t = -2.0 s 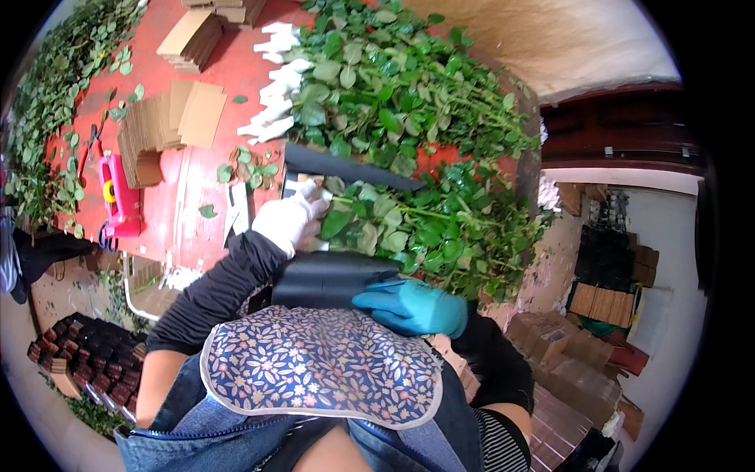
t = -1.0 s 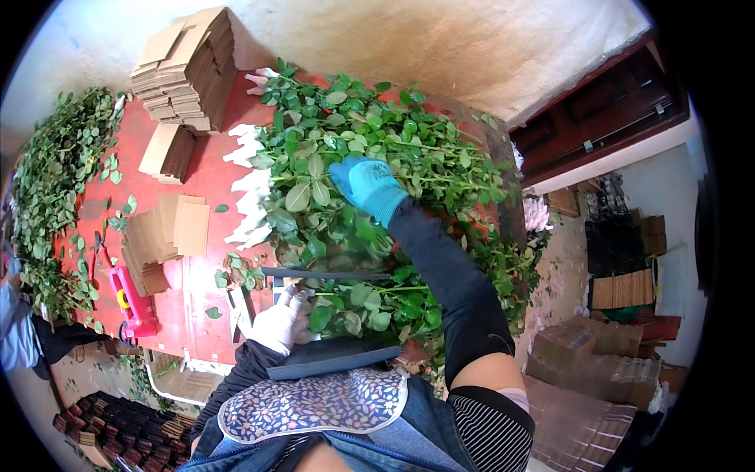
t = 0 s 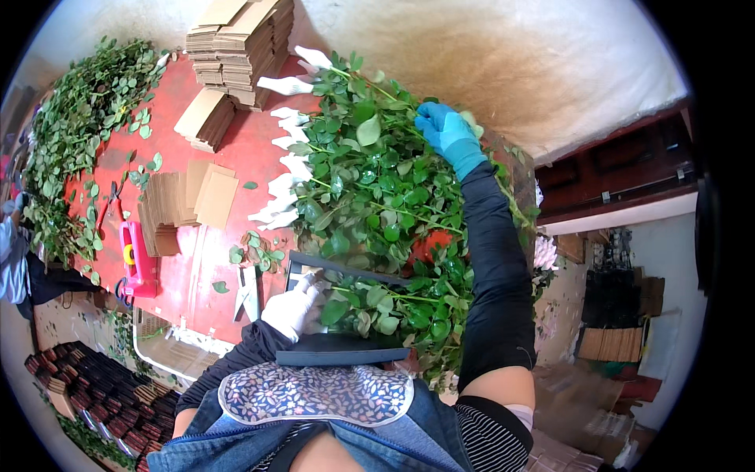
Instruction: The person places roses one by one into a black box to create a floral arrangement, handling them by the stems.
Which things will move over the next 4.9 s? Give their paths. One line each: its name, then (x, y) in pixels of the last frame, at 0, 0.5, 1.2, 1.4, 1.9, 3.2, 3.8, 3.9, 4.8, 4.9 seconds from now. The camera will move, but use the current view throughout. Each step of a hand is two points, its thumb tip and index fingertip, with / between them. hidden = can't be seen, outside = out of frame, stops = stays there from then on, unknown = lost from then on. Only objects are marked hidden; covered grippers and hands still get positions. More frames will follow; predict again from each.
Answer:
pink and cream rose: (410, 118) (393, 205) (409, 286) (394, 297) (395, 293) (399, 300) (388, 289) stops
white mesh bud sleeve: (287, 85) (278, 224) (329, 272) (322, 275) (322, 275) (269, 269) hidden hidden hidden hidden
white mesh bud sleeve: hidden hidden hidden hidden hidden (306, 297) (310, 301) (310, 299) (260, 335) hidden
left hand: (316, 312)/(321, 285) (317, 311)/(327, 286) (317, 310)/(325, 285) (315, 310)/(324, 289) (318, 314)/(321, 289) (251, 261)/(251, 261) (302, 300)/(295, 296) (291, 294)/(286, 291) (275, 316)/(272, 307) (298, 321)/(290, 312)
right hand: (415, 122)/(418, 113) (393, 208)/(386, 199) (437, 305)/(433, 285) (386, 340)/(377, 319) (349, 303)/(350, 277) (348, 301)/(350, 284) (345, 314)/(346, 302) (350, 313)/(351, 305) (337, 331)/(338, 312) (340, 331)/(343, 318)

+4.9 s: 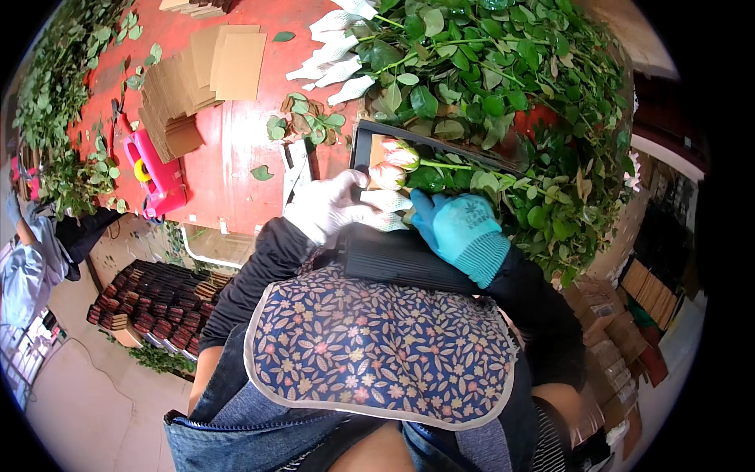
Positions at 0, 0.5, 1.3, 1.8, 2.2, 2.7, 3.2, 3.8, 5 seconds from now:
pink and cream rose: (490, 172) (490, 172) (490, 172) (490, 172) (490, 172) (490, 172) (490, 172) (490, 172) (494, 199)
white mesh bud sleeve: (386, 201) (300, 192) hidden hidden hidden hidden hidden hidden hidden
white mesh bud sleeve: (386, 221) (386, 221) (381, 220) (333, 211) hidden hidden hidden hidden hidden
left hand: (366, 206)/(355, 194) (280, 210)/(281, 217) (371, 221)/(370, 208) (315, 218)/(311, 213) (312, 233)/(331, 219) (359, 227)/(380, 224) (377, 223)/(399, 212) (380, 219)/(384, 207) (367, 211)/(376, 193)
right hand: (421, 220)/(425, 202) (423, 213)/(431, 206) (419, 230)/(424, 216) (419, 227)/(425, 219) (426, 226)/(429, 219) (418, 212)/(420, 199) (422, 208)/(424, 191) (426, 187)/(421, 166) (436, 206)/(422, 176)

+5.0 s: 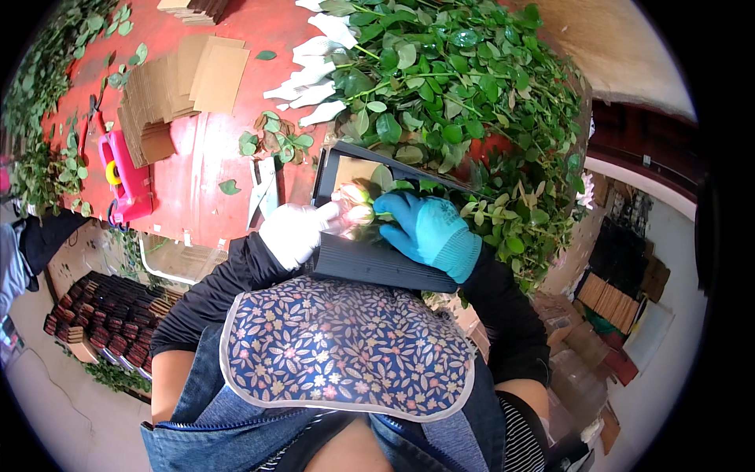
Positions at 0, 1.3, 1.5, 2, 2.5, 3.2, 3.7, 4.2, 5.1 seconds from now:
pink and cream rose: (448, 218) (665, 230) (508, 120) (443, 164) stops
leafy rose with netted bud: hidden hidden hidden (434, 121) (437, 145) (436, 155) (434, 145) (434, 145) hidden
right hand: (394, 225)/(382, 197) (674, 198)/(687, 159) (466, 113)/(461, 90) (404, 89)/(392, 58) (441, 150)/(440, 142) (398, 145)/(389, 123) (410, 89)/(411, 78) (433, 39)/(432, 14) (409, 151)/(409, 139)

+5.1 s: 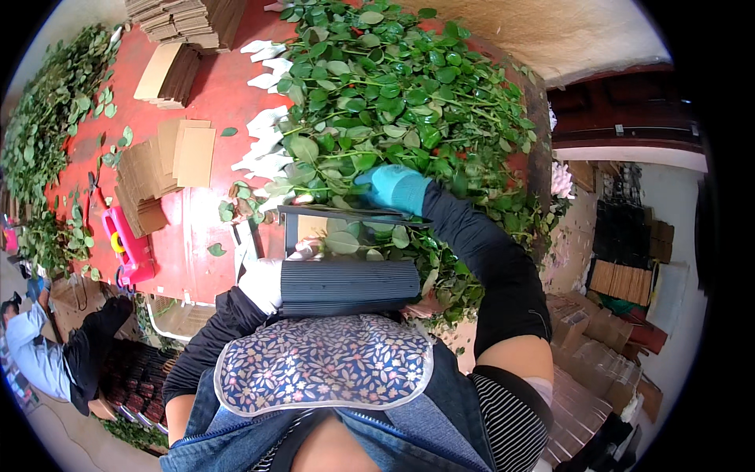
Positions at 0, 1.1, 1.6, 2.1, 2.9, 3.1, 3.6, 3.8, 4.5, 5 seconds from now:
pink and cream rose: (383, 189) (377, 226) (403, 227) (387, 239) (399, 240) (397, 240) (397, 237) (396, 235) (398, 230) (395, 236)
white mesh bud sleeve: (275, 201) (227, 277) (315, 223) (308, 230) (308, 230) (308, 229) (276, 225) hidden hidden hidden
left hand: (306, 277)/(309, 253) (305, 272)/(320, 263) (303, 275)/(312, 249) (309, 292)/(320, 255) (301, 255)/(307, 240) (298, 238)/(294, 219) (254, 232)/(252, 233) (202, 258)/(193, 261) (310, 264)/(324, 233) (305, 269)/(326, 255)
right hand: (364, 195)/(364, 183) (446, 208)/(403, 185) (424, 239)/(423, 216) (371, 333)/(348, 328) (341, 235)/(331, 218) (343, 239)/(330, 218) (342, 237)/(331, 216) (343, 236)/(330, 215) (344, 236)/(338, 219) (352, 234)/(329, 211)

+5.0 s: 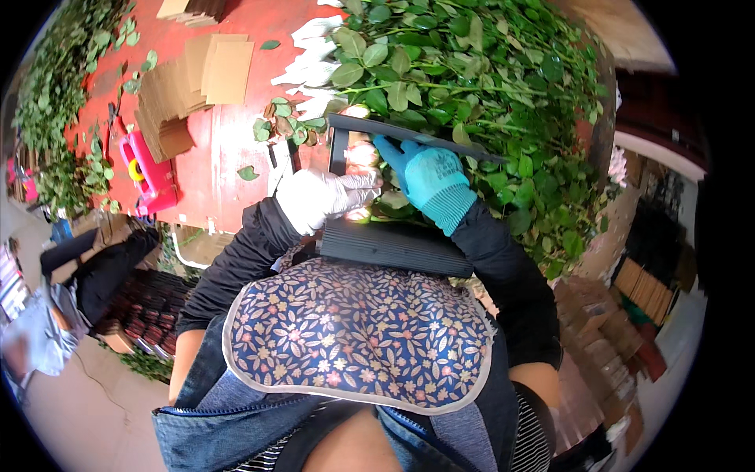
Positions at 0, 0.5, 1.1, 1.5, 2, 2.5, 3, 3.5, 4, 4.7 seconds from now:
leafy rose with netted bud: hidden hidden hidden hidden hidden (450, 80) (455, 63) (454, 109) (483, 104) (489, 18)
left hand: (350, 201)/(376, 187) (334, 163)/(345, 142) (360, 192)/(377, 171) (345, 239)/(363, 215) (358, 206)/(373, 172) (357, 195)/(370, 174) (361, 198)/(368, 172) (356, 200)/(369, 174) (356, 206)/(366, 175) (362, 201)/(370, 174)
right hand: (407, 167)/(383, 137) (413, 172)/(393, 139) (414, 174)/(397, 140) (406, 171)/(385, 140) (401, 178)/(387, 143) (445, 204)/(438, 167) (463, 71)/(457, 61) (455, 123)/(448, 103) (480, 102)/(479, 84) (512, 48)/(513, 27)

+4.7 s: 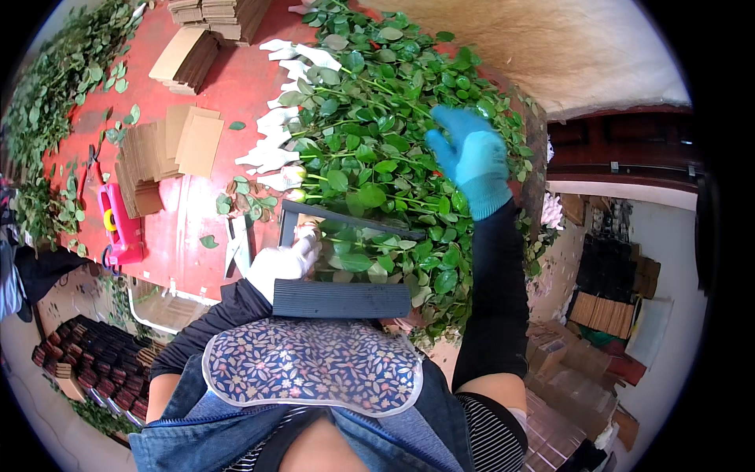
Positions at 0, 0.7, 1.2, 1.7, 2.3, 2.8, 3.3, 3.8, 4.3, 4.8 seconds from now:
pink rose with bright leaves: hidden (417, 166) (430, 243) (407, 243) (404, 245) (398, 237) stops
left hand: (308, 270)/(314, 247) (310, 269)/(318, 247) (301, 267)/(307, 242) (297, 265)/(315, 235) (295, 251)/(315, 224) (292, 266)/(309, 240) (299, 257)/(305, 239) (308, 249)/(313, 232) (306, 250)/(315, 236) (302, 251)/(313, 238)
right hand: (433, 136)/(436, 117) (425, 153)/(411, 142) (394, 251)/(393, 238) (381, 244)/(378, 236) (375, 253)/(372, 235) (348, 252)/(333, 229) (350, 259)/(341, 237) (366, 295)/(363, 261) (376, 301)/(366, 270) (376, 322)/(379, 304)

